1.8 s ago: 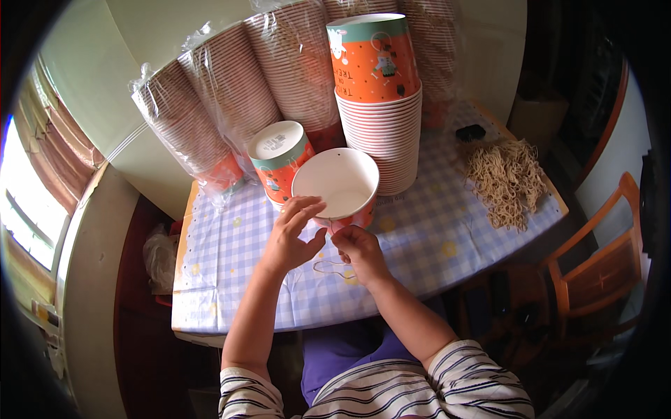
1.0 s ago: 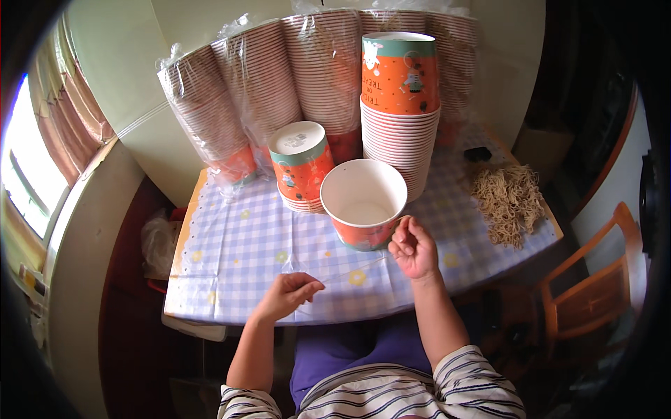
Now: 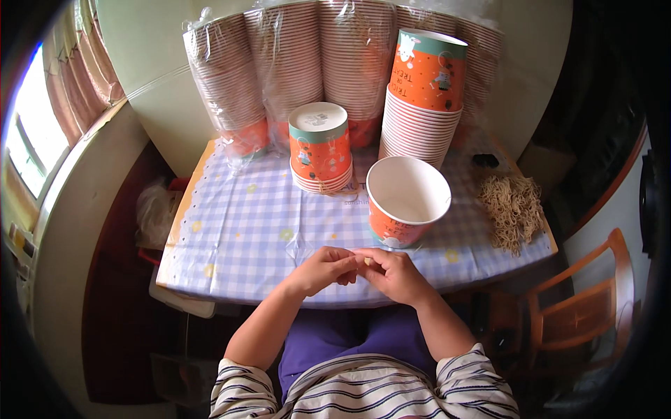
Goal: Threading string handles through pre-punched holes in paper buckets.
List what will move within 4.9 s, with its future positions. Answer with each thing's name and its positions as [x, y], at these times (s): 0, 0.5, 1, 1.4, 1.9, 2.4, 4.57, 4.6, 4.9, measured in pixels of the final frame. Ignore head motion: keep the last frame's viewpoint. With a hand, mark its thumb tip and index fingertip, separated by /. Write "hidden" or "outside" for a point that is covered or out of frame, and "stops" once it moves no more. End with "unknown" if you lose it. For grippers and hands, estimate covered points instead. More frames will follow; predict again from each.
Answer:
orange paper bucket: [407, 201] [407, 201] [407, 201] [407, 201] [407, 201] [402, 205] [379, 191] stops
tan string handle: [362, 259] [368, 261] [368, 281] [410, 255] [369, 249] [427, 232] [418, 188] [419, 189] [407, 184]
left hand: [360, 256]/[363, 270] [353, 270]/[359, 276] [355, 278]/[356, 280] [351, 274]/[348, 276] [359, 251]/[359, 248] [359, 185]/[361, 182] [344, 220]/[349, 222] [346, 216]/[352, 218] [365, 230]/[367, 225]
right hand: [362, 270]/[358, 253] [378, 254]/[377, 251] [374, 276]/[371, 246] [360, 279]/[359, 270] [375, 250]/[377, 244] [381, 180]/[381, 181] [382, 221]/[375, 214] [381, 222]/[374, 215] [372, 227]/[364, 221]

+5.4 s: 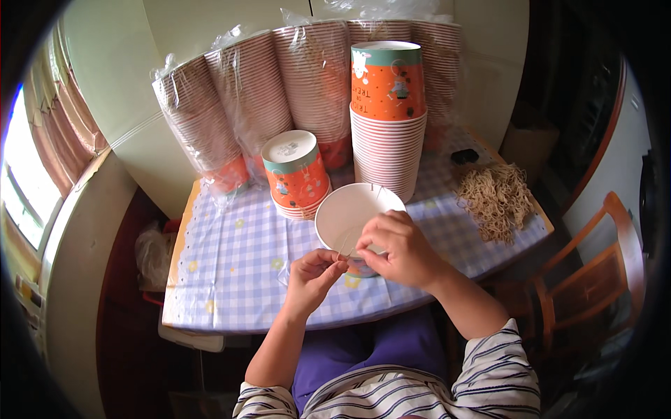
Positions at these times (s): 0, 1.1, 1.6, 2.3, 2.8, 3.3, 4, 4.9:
tan string handle: [351, 239] [360, 236] [358, 231] [352, 224] stops
right hand: [363, 250]/[365, 247] [356, 272]/[355, 264] [358, 266]/[358, 259] [354, 261]/[347, 256] [356, 259]/[349, 257] [355, 258]/[349, 257] [355, 257]/[348, 257] [356, 265]/[355, 256]

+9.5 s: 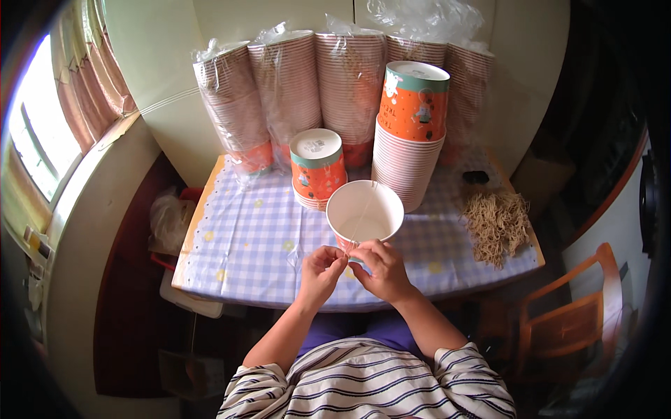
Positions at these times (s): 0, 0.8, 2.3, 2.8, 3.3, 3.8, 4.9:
orange paper bucket: [365, 216] [364, 215] [347, 216] [344, 217] [348, 216] stops
tan string handle: [359, 223] [365, 218] [357, 228] [365, 258] [355, 259] [360, 252] [362, 250]
left hand: [344, 257]/[343, 257] [353, 270]/[350, 271] [339, 253]/[347, 247] [339, 257]/[346, 249] [350, 257]/[356, 246] [353, 251]/[357, 246] [359, 249]/[369, 233]
right hand: [354, 265]/[354, 254] [362, 251]/[363, 249] [362, 221]/[384, 222] [386, 257]/[388, 259] [360, 257]/[358, 258] stops

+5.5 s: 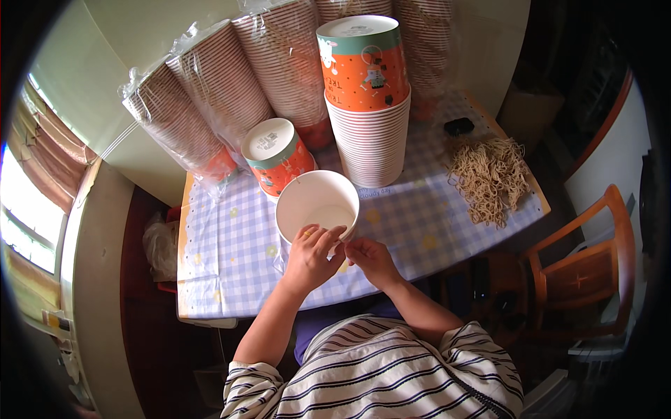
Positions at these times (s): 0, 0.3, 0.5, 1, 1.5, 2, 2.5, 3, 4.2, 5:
orange paper bucket: [317, 208] [318, 207] [318, 207] [317, 207] [318, 207] [322, 208] [323, 209] [314, 238] [302, 224] [307, 210]
tan string handle: [344, 244] [344, 243] [343, 243] [342, 244] [345, 248] [345, 247] [350, 245] [374, 222] [341, 235] [344, 233]
left hand: [340, 244]/[344, 228] [340, 245]/[345, 228] [340, 245]/[345, 227] [339, 246]/[344, 226] [333, 246]/[343, 224] [339, 249]/[346, 227] [343, 247]/[349, 233] [278, 266]/[287, 246] [343, 240]/[337, 235] [339, 238]/[335, 238]
right hand: [347, 250]/[345, 250] [346, 249]/[344, 251] [345, 248]/[344, 250] [347, 248]/[344, 247] [352, 255]/[351, 254] [349, 250]/[348, 249] [352, 249]/[351, 246] [384, 225]/[383, 222] [341, 240]/[340, 237] [340, 240]/[340, 237]

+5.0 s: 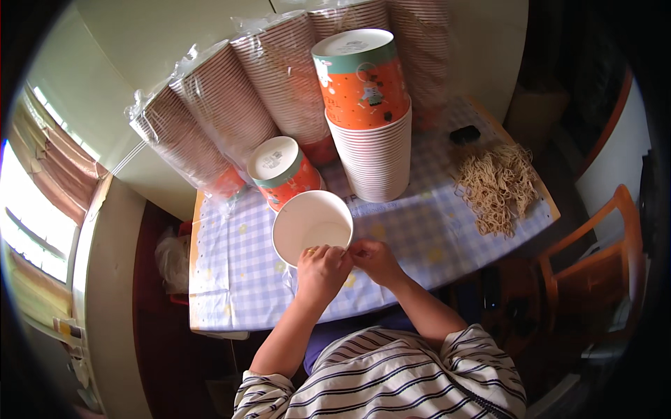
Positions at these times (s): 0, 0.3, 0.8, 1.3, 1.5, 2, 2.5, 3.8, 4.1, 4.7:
orange paper bucket: [312, 228] [314, 229] [315, 230] [329, 227] [325, 225] [253, 138] [264, 163] [278, 193] stops
left hand: [345, 255]/[340, 255] [346, 254]/[342, 255] [314, 273]/[314, 261] [327, 271]/[322, 266] [323, 277]/[314, 271] [298, 261]/[294, 254] [299, 262]/[295, 255] [309, 248]/[291, 232] stops
right hand: [346, 257]/[347, 254] [347, 255]/[350, 253] [362, 269]/[369, 250] [358, 267]/[367, 245] [374, 242]/[377, 232] [306, 118]/[301, 119] [298, 142]/[299, 142] [300, 175]/[304, 173] [301, 176]/[305, 174] [328, 191]/[313, 171]

